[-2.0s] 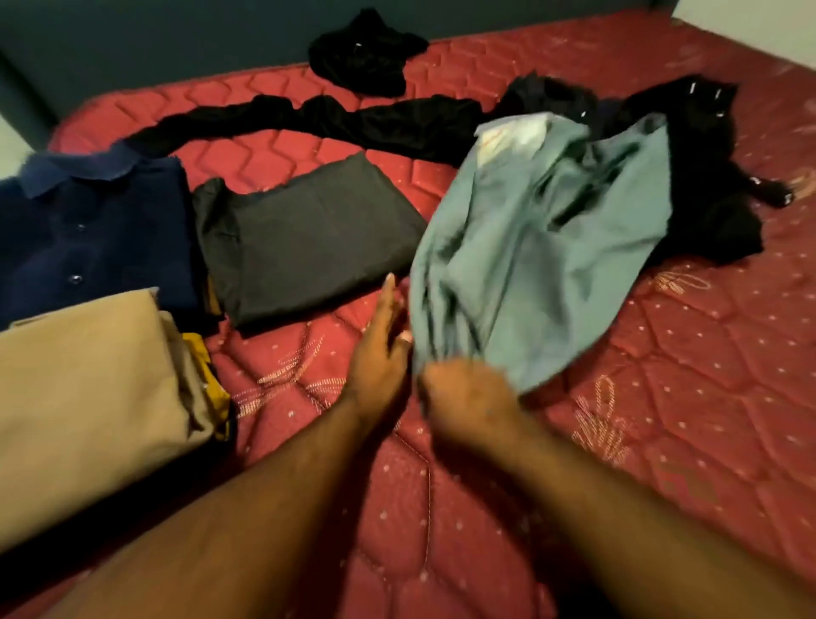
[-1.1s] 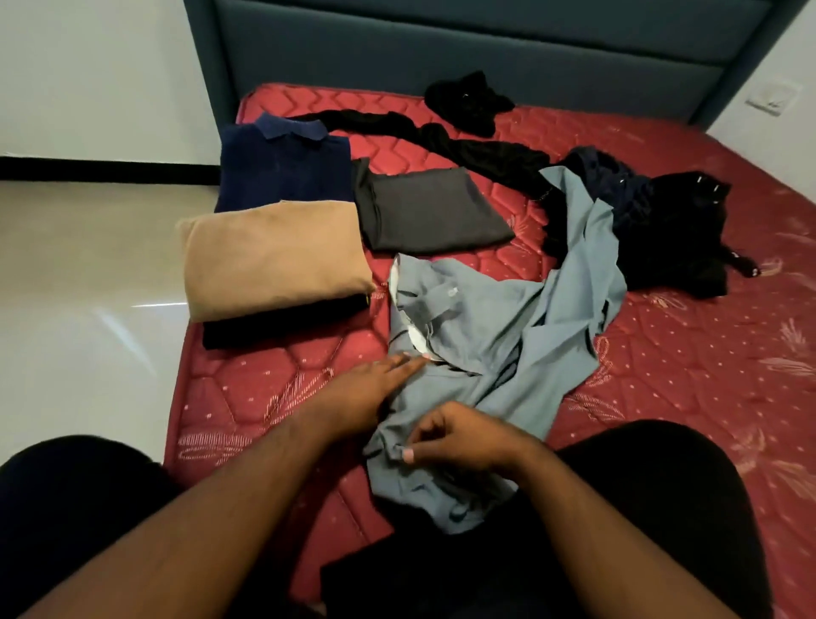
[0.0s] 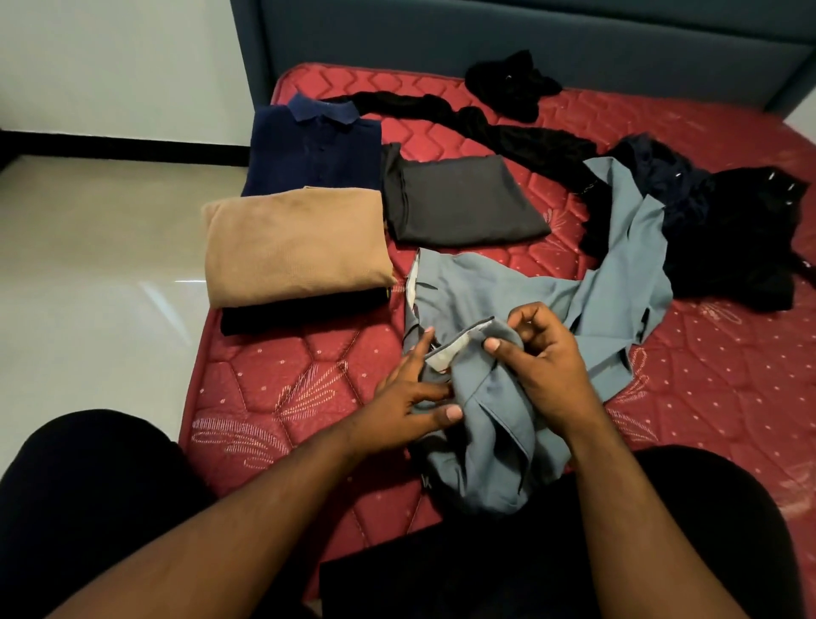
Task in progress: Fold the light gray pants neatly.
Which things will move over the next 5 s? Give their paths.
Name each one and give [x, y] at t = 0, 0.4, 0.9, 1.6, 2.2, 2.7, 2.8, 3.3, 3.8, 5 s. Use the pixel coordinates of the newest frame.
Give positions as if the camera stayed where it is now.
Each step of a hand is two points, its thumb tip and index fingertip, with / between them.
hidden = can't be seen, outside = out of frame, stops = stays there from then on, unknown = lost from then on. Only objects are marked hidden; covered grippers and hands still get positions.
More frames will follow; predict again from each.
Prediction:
light gray pants: [523, 345] [516, 353] [482, 372] [465, 353] [454, 359] [469, 364] [471, 358] [504, 354] [565, 136] hidden
left hand: [463, 410]/[469, 389] [485, 412]/[485, 383] [368, 437]/[373, 395] [397, 427]/[404, 394] [359, 382]/[348, 376] [398, 358]/[395, 349] [397, 361]/[402, 340] [497, 247]/[489, 229] outside unknown
right hand: [485, 341]/[504, 332] [513, 331]/[543, 321] [494, 332]/[509, 324] [412, 394]/[393, 373] [381, 355]/[366, 336] [399, 355]/[399, 338] [400, 351]/[399, 323] [493, 245]/[476, 215] outside unknown

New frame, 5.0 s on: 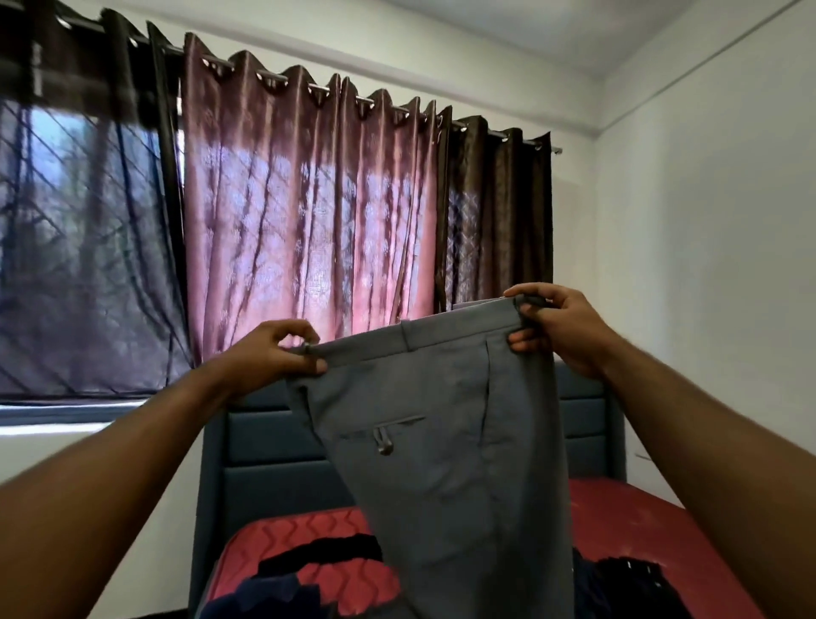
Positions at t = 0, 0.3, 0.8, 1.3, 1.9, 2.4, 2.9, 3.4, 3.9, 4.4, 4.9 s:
light gray pants: [465, 466] [467, 499] [412, 433] [433, 324] [432, 360] [445, 351] outside outside outside outside outside
left hand: [330, 370]/[320, 353] [323, 441]/[304, 430] [307, 337]/[295, 329] [310, 207]/[298, 200] [294, 165]/[290, 165] [340, 210]/[334, 203] [322, 595]/[330, 599] outside outside outside outside
right hand: [521, 309]/[505, 297] [510, 351]/[504, 337] [520, 349]/[513, 341] [501, 213]/[511, 199] [528, 178]/[537, 172] [530, 227]/[533, 217] [538, 594]/[554, 578] outside outside outside outside

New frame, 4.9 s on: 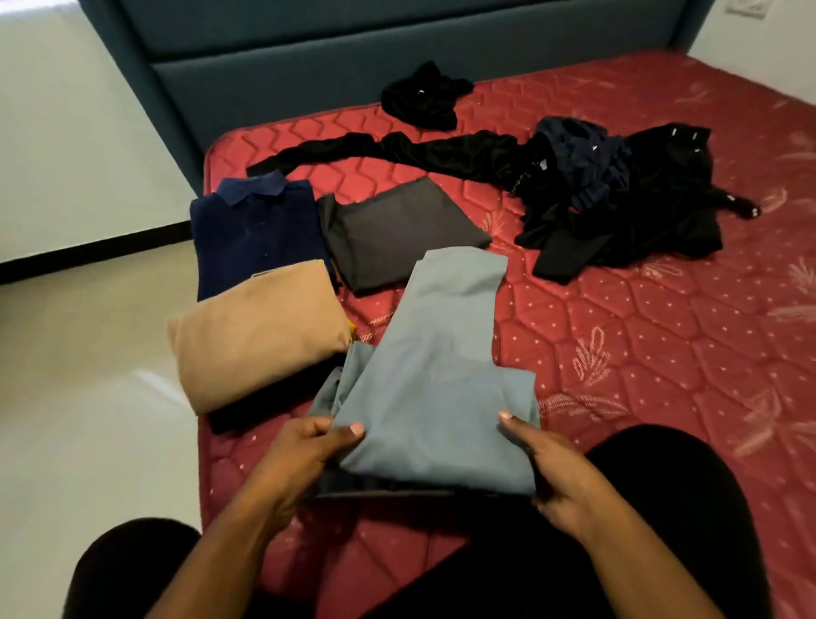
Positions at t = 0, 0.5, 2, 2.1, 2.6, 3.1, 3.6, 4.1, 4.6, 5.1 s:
light gray pants: [433, 396] [424, 400] outside outside outside [436, 322] [446, 350] [455, 319] [463, 335] [477, 349]
left hand: [358, 434]/[362, 447] [360, 286]/[360, 289] unknown
right hand: [494, 423]/[483, 424] [510, 283]/[510, 295] unknown

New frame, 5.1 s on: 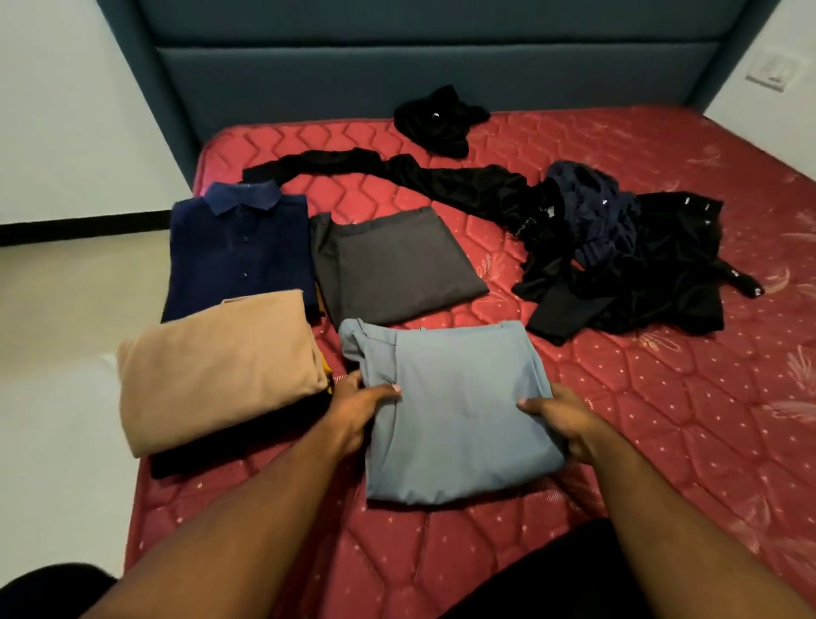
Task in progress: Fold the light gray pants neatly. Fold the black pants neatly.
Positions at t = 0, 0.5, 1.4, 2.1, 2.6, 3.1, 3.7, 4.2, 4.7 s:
light gray pants: [456, 408] [424, 261] [393, 251] [400, 261] stops
black pants: [663, 274] [663, 274] [663, 274] [643, 286] [586, 367] [489, 456] [410, 506] [435, 497] [422, 492]
left hand: [403, 398]/[394, 379] [363, 258]/[344, 218] [432, 305]/[410, 270] [474, 358]/[464, 335] [400, 482]/[405, 488] [257, 552]/[267, 499] [312, 504]/[312, 472] [426, 462]/[436, 394] [403, 407]/[401, 411]
right hand: [521, 407]/[518, 395] [496, 251]/[490, 222] [468, 275]/[474, 272] [526, 361]/[519, 357] [470, 449]/[469, 421] [317, 579]/[323, 569] [333, 603]/[346, 594] [569, 488]/[537, 497] [528, 452]/[535, 455]

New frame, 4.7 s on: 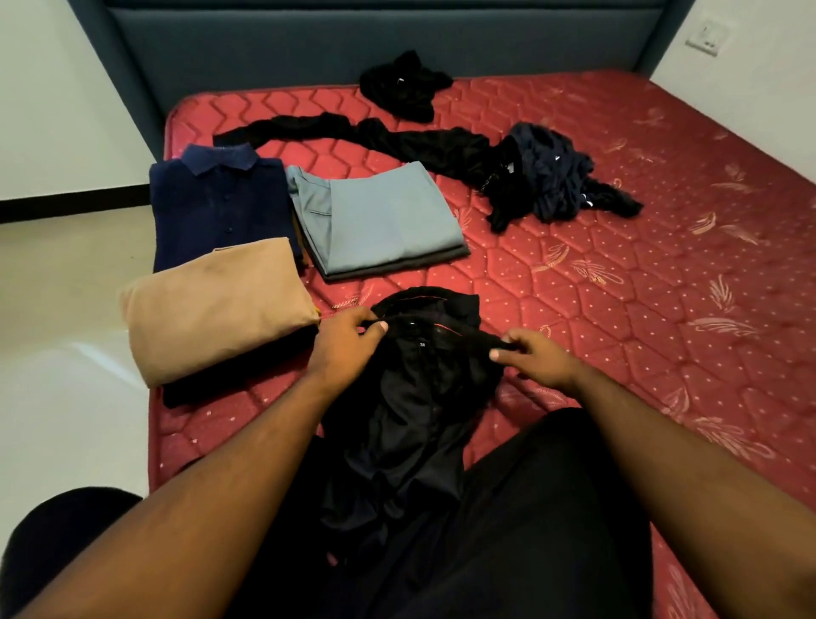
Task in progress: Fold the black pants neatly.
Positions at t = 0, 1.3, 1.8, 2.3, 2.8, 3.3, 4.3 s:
black pants: [408, 408] [370, 367] [327, 294] [324, 119] outside outside [443, 370]
left hand: [389, 323]/[387, 327] [363, 235]/[361, 210] [226, 21]/[224, 3] outside unknown
right hand: [495, 359]/[501, 359] [441, 231]/[427, 216] [468, 262]/[467, 256] outside unknown

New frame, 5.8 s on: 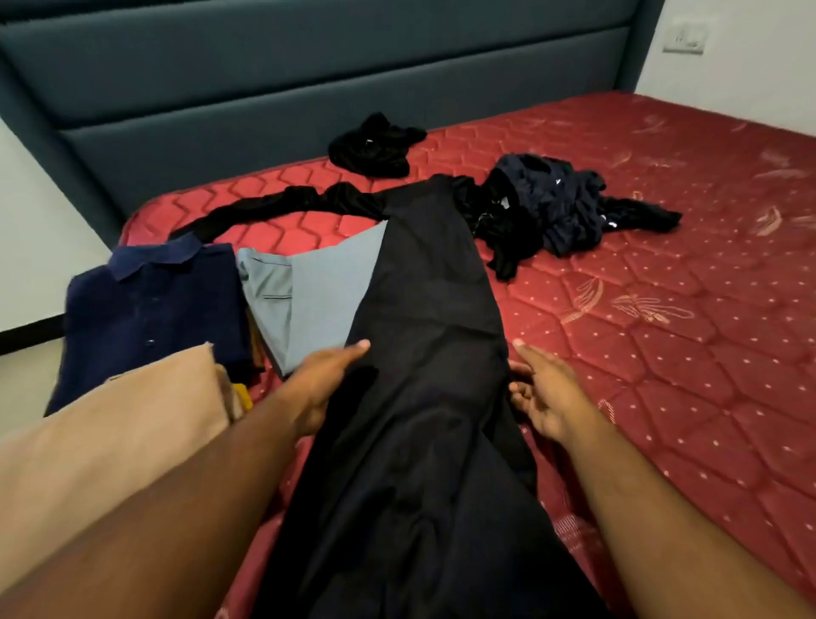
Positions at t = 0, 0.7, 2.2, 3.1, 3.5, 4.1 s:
black pants: [427, 408] [426, 406] hidden hidden [422, 564] [443, 435]
left hand: [374, 346]/[383, 358] [371, 278]/[386, 294] unknown
right hand: [512, 343]/[513, 353] [500, 307]/[517, 290] unknown

